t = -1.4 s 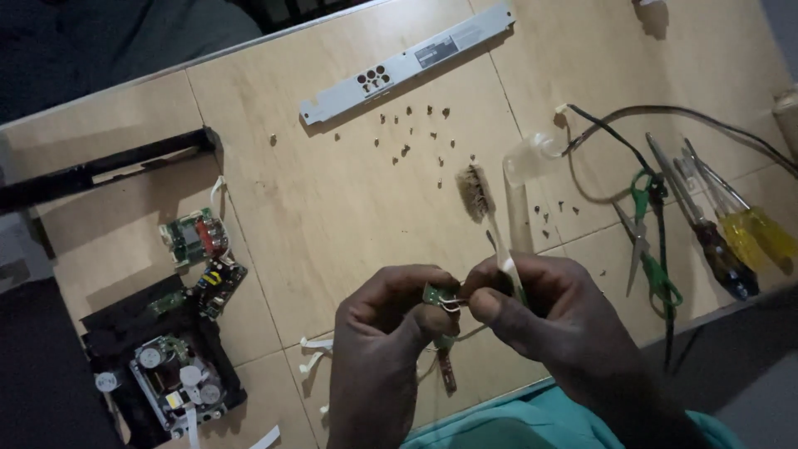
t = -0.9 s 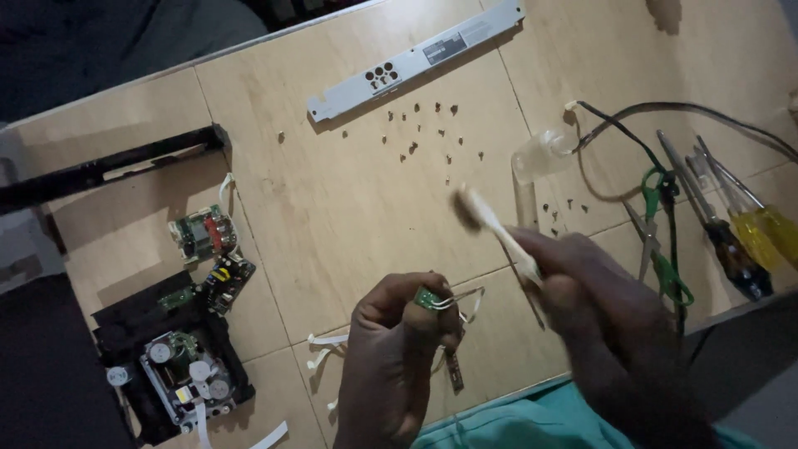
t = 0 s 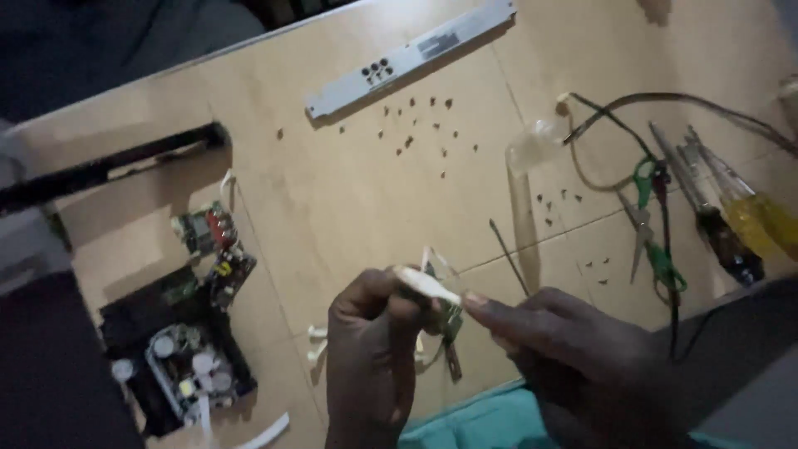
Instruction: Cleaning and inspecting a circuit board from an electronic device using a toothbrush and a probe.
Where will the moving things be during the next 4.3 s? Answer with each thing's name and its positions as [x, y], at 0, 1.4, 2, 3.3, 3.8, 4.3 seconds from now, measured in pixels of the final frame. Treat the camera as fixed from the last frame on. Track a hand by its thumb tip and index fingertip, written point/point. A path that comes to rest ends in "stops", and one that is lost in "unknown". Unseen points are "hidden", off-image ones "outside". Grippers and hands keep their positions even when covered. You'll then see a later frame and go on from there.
white and green toothbrush: [459, 301] [596, 283] [578, 109] [776, 187] [686, 260] [681, 266]
clear plastic bottle: [532, 147] [532, 147] [545, 144] [493, 219] [540, 274] [545, 280]
left hand: [415, 298]/[427, 297] [328, 249]/[300, 203] [400, 313]/[404, 266] [447, 246]/[433, 175] [489, 262]/[491, 160] [487, 261]/[490, 160]
right hand: [492, 339]/[477, 329] [600, 301]/[594, 281] [540, 140]/[566, 111] outside/[752, 161] [726, 271]/[674, 243] [694, 285]/[691, 267]

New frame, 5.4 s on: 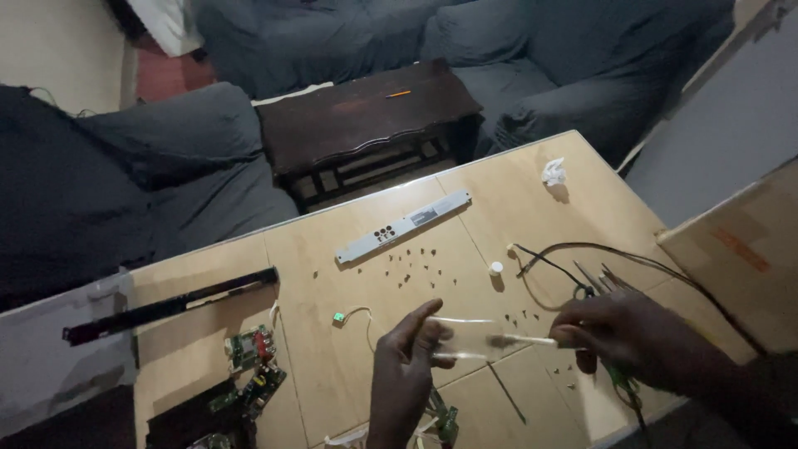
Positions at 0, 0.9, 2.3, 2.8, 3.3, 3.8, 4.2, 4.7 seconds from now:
white and green toothbrush: [552, 343] [627, 332] [545, 408] [535, 412] [527, 407] [560, 432] [576, 412] [561, 382]
clear plastic bottle: [464, 339] [472, 239] [479, 251] stops
left hand: [434, 318]/[444, 301] [480, 253]/[472, 239] outside/[339, 421] [325, 391]/[327, 369] [359, 413]/[361, 402] [390, 383]/[391, 373] [338, 359]/[335, 353] [386, 324]/[365, 302]
right hand: [554, 338]/[566, 354] [638, 326]/[623, 334] [551, 395]/[543, 415] [539, 402]/[532, 426] [534, 401]/[526, 419] [568, 425]/[560, 439] [586, 404]/[573, 415] [572, 372]/[560, 382]

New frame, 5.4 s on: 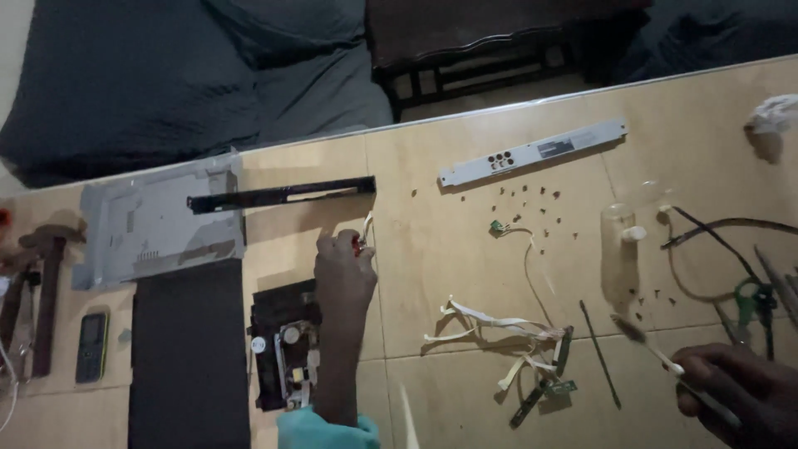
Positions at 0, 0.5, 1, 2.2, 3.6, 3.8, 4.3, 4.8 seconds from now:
white and green toothbrush: [675, 368] [677, 386] [647, 319] [610, 315] [610, 315] [610, 315] [610, 315] hidden
narrow circuit boards with white ribbon cables: [530, 352] [530, 352] [530, 352] [550, 364] [425, 291] stops
square green circuit board: [347, 246] [331, 254] [478, 319] [434, 326] [506, 289] [515, 260] [490, 212] [493, 220]
thin metal probe: [600, 354] [600, 354] [600, 354] [600, 354] [642, 337] [657, 262] [564, 200] [553, 211]
left hand: [367, 251]/[356, 238] [333, 280]/[321, 259] [484, 359]/[473, 315] [446, 361]/[442, 319] [526, 314]/[509, 262] [485, 242]/[515, 230] [451, 201]/[491, 187] [447, 198]/[489, 189]
right hand: [691, 361]/[670, 371] [700, 380]/[673, 385] [655, 322]/[648, 313] [558, 382]/[573, 340] [616, 346]/[610, 332] [604, 282]/[603, 289] [524, 207]/[534, 206] [528, 221]/[540, 219]

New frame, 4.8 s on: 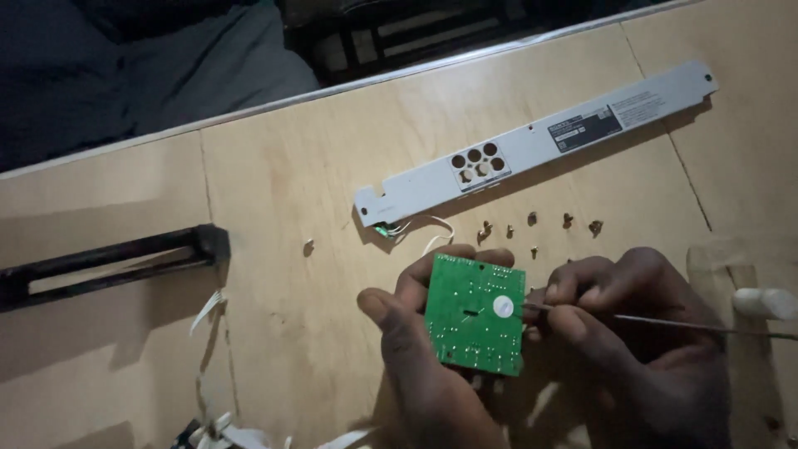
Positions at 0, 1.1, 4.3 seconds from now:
square green circuit board: [475, 314] [476, 335] [490, 319]
thin metal probe: hidden [574, 293] [503, 401]
left hand: [353, 291]/[458, 241] [433, 233]/[493, 229] [420, 301]/[491, 258]
right hand: [563, 322]/[594, 319] [567, 324]/[601, 327] [608, 370]/[643, 352]

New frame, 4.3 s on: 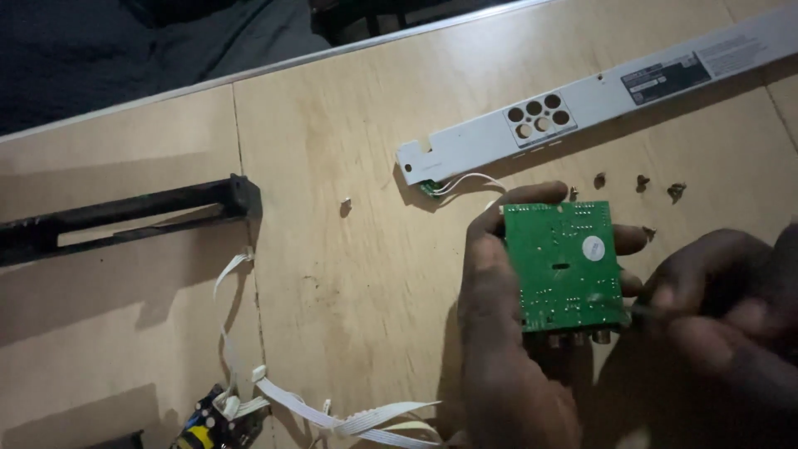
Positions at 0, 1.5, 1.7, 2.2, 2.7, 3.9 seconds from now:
square green circuit board: [562, 267] [554, 271] [549, 269] [546, 269] [547, 270] [532, 275]
thin metal probe: [648, 313] [604, 318] [612, 319] [603, 321] [585, 331] [633, 264]
left hand: [480, 243]/[561, 201] [467, 246]/[560, 203] [462, 244]/[556, 202] [454, 249]/[545, 201] [468, 254]/[552, 206] [443, 252]/[535, 206]
right hand: [693, 339]/[748, 314] [663, 341]/[703, 340] [673, 345]/[727, 332] [638, 351]/[658, 335] [617, 361]/[628, 324] [762, 304]/[665, 271]

